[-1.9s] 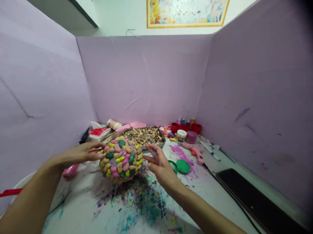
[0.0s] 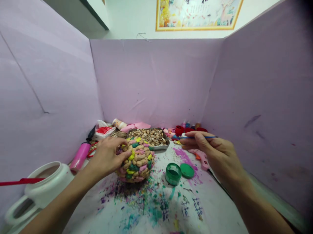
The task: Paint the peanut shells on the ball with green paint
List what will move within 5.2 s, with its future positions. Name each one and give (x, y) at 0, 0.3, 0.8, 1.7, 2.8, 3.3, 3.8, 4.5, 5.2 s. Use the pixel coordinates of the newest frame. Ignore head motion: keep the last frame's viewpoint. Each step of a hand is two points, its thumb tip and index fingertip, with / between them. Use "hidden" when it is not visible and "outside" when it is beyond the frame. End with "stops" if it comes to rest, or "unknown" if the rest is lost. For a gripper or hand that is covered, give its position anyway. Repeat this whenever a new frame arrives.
thin blue paintbrush: (194, 137) (183, 155) (175, 159) (175, 162) (174, 161) (174, 162) (174, 163) (185, 147) (161, 159)
left hand: (130, 150)/(127, 149) (121, 148)/(121, 145) (119, 147)/(120, 143) (121, 147)/(122, 145) (122, 147)/(124, 144) (123, 146)/(123, 144) (119, 148)/(120, 145) (125, 148)/(125, 146) (127, 150)/(127, 149)
right hand: (194, 133)/(186, 137) (182, 145)/(185, 158) (173, 153)/(175, 164) (172, 155)/(176, 168) (172, 155)/(176, 168) (171, 156)/(177, 169) (172, 156)/(176, 168) (195, 138)/(188, 145) (169, 156)/(162, 160)

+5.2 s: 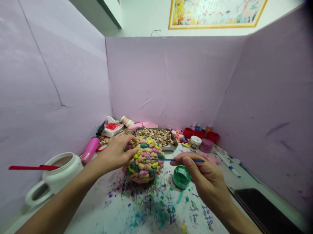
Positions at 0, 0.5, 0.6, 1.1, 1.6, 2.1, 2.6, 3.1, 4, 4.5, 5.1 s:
thin blue paintbrush: (174, 160) (174, 161) (177, 160) (174, 162) (175, 163) (172, 164) (175, 164) (173, 165) (190, 164) (194, 159) (189, 154)
right hand: (184, 158)/(174, 162) (185, 161)/(176, 164) (187, 159)/(178, 163) (182, 164)/(173, 164) (183, 164)/(174, 165) (180, 167)/(171, 167) (183, 166)/(173, 166) (183, 170)/(172, 168) (188, 155)/(192, 168) (194, 148)/(198, 164) (199, 148)/(190, 154)

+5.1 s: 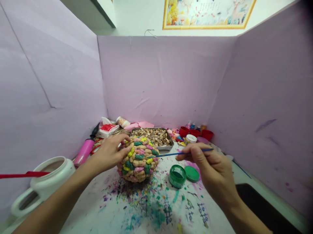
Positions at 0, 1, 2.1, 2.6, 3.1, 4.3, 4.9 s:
thin blue paintbrush: (182, 153) (171, 159) (171, 161) (170, 164) (166, 168) (171, 169) (169, 166)
right hand: (192, 147)/(183, 154) (180, 159)/(172, 163) (179, 161)/(171, 165) (178, 164)/(169, 167) (175, 171)/(165, 170) (179, 173)/(170, 173) (176, 169)/(166, 168)

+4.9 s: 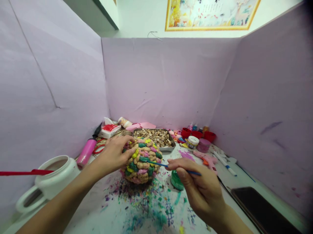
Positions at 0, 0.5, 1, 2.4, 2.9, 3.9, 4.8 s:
ball covered in painted peanut shells: (141, 161) (141, 160) (140, 159) (140, 160) (133, 159) (129, 156) (138, 159)
thin blue paintbrush: (172, 167) (161, 177) (160, 176) (173, 168) (191, 147) (160, 151) (158, 147)
left hand: (136, 147)/(135, 146) (135, 146)/(134, 145) (135, 145)/(134, 145) (133, 148)/(132, 146) (121, 149)/(121, 145) (113, 148)/(112, 147) (119, 153)/(123, 150)
right hand: (179, 170)/(169, 169) (172, 187)/(159, 188) (171, 186)/(158, 187) (182, 173)/(172, 171) (193, 150)/(184, 144) (156, 152)/(157, 145) (154, 164)/(152, 147)

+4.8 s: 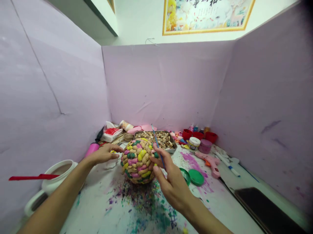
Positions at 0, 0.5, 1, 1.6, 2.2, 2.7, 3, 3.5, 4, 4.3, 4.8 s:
thin blue paintbrush: (159, 149) (154, 153) (194, 148) (186, 167) (189, 167) (186, 166) (185, 166) (185, 166) (184, 160) (184, 156) (172, 158)
left hand: (121, 156)/(125, 153) (133, 152)/(135, 149) (132, 152)/(136, 155) (134, 154)/(136, 155) (133, 153)/(137, 156) (134, 155)/(138, 157) (133, 150)/(137, 151) stops
right hand: (155, 166)/(153, 149) (150, 175)/(147, 156) (193, 146)/(185, 146) (183, 162)/(189, 173) stops

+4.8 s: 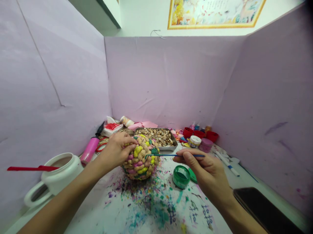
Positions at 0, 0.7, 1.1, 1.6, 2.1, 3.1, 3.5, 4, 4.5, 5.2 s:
thin blue paintbrush: (175, 155) (176, 156) (175, 159) (176, 156) (173, 160) (190, 163) (202, 151) (179, 158) (173, 163) (172, 166)
right hand: (183, 152)/(177, 155) (183, 155)/(176, 158) (182, 156)/(175, 161) (184, 155)/(177, 158) (181, 160)/(174, 164) (188, 153)/(193, 165) (205, 142)/(204, 150) (187, 154)/(180, 158) (180, 160)/(173, 164) (178, 165)/(171, 168)

